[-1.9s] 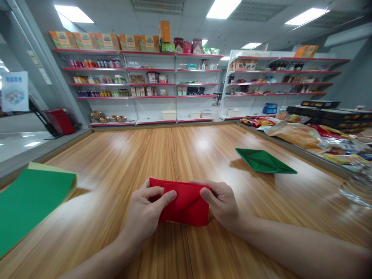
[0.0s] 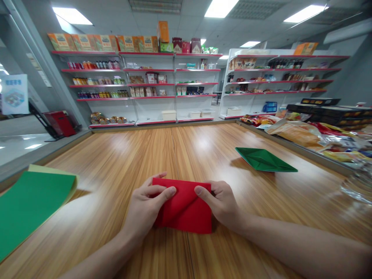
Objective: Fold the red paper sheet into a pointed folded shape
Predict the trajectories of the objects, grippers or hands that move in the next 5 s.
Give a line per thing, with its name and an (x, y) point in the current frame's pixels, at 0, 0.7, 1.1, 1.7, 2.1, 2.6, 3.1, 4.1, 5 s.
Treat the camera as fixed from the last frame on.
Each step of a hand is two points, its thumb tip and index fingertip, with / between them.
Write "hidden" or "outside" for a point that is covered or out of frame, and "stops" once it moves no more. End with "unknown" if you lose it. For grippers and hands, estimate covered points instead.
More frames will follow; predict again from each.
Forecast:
left hand: (175, 186)/(174, 196) (175, 189)/(176, 202) (175, 190)/(176, 202) (175, 192)/(175, 210) (175, 192)/(176, 205) (176, 193)/(177, 206) (174, 194)/(177, 204) (176, 193)/(176, 208) (176, 193)/(175, 211)
right hand: (196, 188)/(199, 203) (199, 186)/(191, 183) (204, 179)/(214, 201) (203, 180)/(215, 202) (194, 192)/(199, 210) (195, 189)/(196, 207) (195, 189)/(197, 208) (196, 190)/(202, 209) (195, 188)/(195, 206)

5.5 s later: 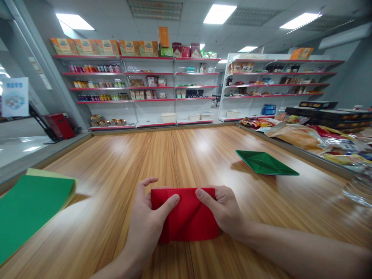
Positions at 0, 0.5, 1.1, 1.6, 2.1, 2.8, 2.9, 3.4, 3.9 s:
red folded paper sheet: (184, 215) (184, 215) (184, 215) (183, 215) (184, 217) (184, 220) (184, 221) (185, 226) (183, 224)
left hand: (175, 193)/(164, 186) (177, 196)/(167, 203) (177, 195)/(166, 206) (176, 197)/(166, 206) (176, 196)/(168, 205) (177, 200)/(179, 203) stops
right hand: (197, 191)/(197, 209) (198, 191)/(199, 209) (197, 191)/(197, 207) (197, 192)/(196, 207) (197, 190)/(198, 207) (198, 192)/(201, 210) (197, 195)/(201, 213) (194, 201)/(198, 215) (190, 207)/(187, 209)

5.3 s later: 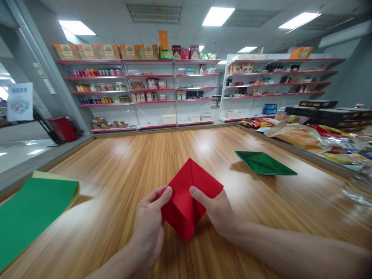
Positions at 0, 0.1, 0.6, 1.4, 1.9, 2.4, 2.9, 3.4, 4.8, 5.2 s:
red folded paper sheet: (189, 198) (190, 200) (194, 205) (191, 206) (187, 204) (187, 202) (187, 210) (185, 208) (187, 202) (188, 192)
left hand: (175, 188)/(173, 188) (175, 188)/(173, 189) (186, 198)/(189, 205) (182, 202)/(186, 205) (180, 201)/(184, 202) (182, 200)/(184, 212) (174, 192)/(182, 198) (172, 188)/(178, 194) (176, 192)/(182, 195) (179, 196)/(187, 197)
right hand: (193, 188)/(192, 186) (193, 188)/(192, 187) (196, 191)/(195, 190) (193, 198)/(191, 195) (191, 199)/(183, 199) (190, 196)/(181, 194) (188, 204)/(180, 201) (188, 203)/(184, 208) (189, 203)/(181, 198) (191, 192)/(184, 189)

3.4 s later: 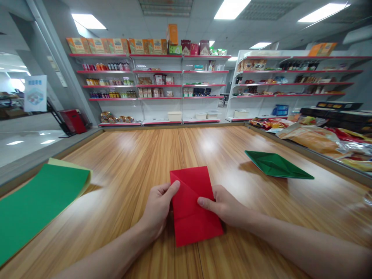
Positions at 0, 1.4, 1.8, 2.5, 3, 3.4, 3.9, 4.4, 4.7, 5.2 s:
red folded paper sheet: (194, 204) (196, 198) (198, 188) (195, 199) (192, 198) (191, 207) (190, 204) (194, 198) (196, 194) (195, 194)
left hand: (182, 183)/(188, 190) (186, 188)/(191, 191) (189, 191)/(197, 193) (184, 185)/(191, 190) (184, 187)/(189, 188) (182, 182)/(186, 185) (177, 179)/(182, 188) (180, 188)/(187, 203) (180, 184)/(186, 196) (184, 186)/(189, 186)
right hand: (198, 199)/(193, 204) (199, 199)/(190, 194) (201, 188)/(193, 185) (199, 198)/(190, 195) (198, 199)/(190, 200) (196, 205)/(193, 210) (196, 201)/(192, 206) (200, 192)/(191, 190) (201, 192)/(192, 188) (198, 199)/(190, 189)

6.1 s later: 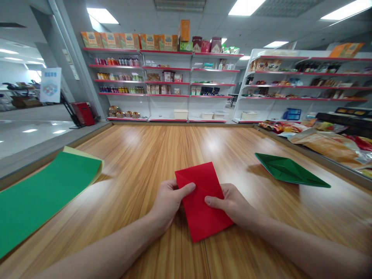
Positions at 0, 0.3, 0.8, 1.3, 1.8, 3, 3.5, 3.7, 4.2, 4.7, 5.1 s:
red folded paper sheet: (202, 199) (202, 201) (202, 201) (204, 200) (204, 192) (199, 211) stops
left hand: (196, 184)/(197, 183) (195, 184)/(195, 183) (182, 170)/(189, 180) (193, 182)/(196, 181) (190, 178)/(196, 179) (202, 223)/(203, 191) (201, 224)/(202, 190) unknown
right hand: (206, 199)/(201, 199) (207, 196)/(201, 204) (208, 196)/(202, 205) (208, 196)/(201, 201) (212, 191)/(203, 192) (209, 214)/(206, 219) (214, 229)/(206, 236) (215, 233)/(206, 239) (215, 236)/(208, 244) stops

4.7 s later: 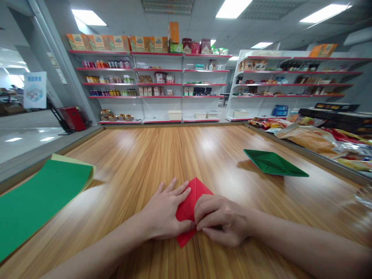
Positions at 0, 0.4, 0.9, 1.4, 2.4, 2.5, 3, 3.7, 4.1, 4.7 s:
red folded paper sheet: (191, 209) (191, 209) (191, 210) (191, 209) (196, 209) (198, 213) (203, 224) (194, 209) stops
right hand: (207, 230)/(201, 240) (206, 230)/(200, 239) (206, 232)/(200, 237) (205, 222)/(197, 228) (202, 186)/(192, 184) (202, 186)/(193, 182) (202, 193)/(202, 193) (203, 203)/(205, 199) (203, 202)/(206, 199) (198, 195)/(200, 193)

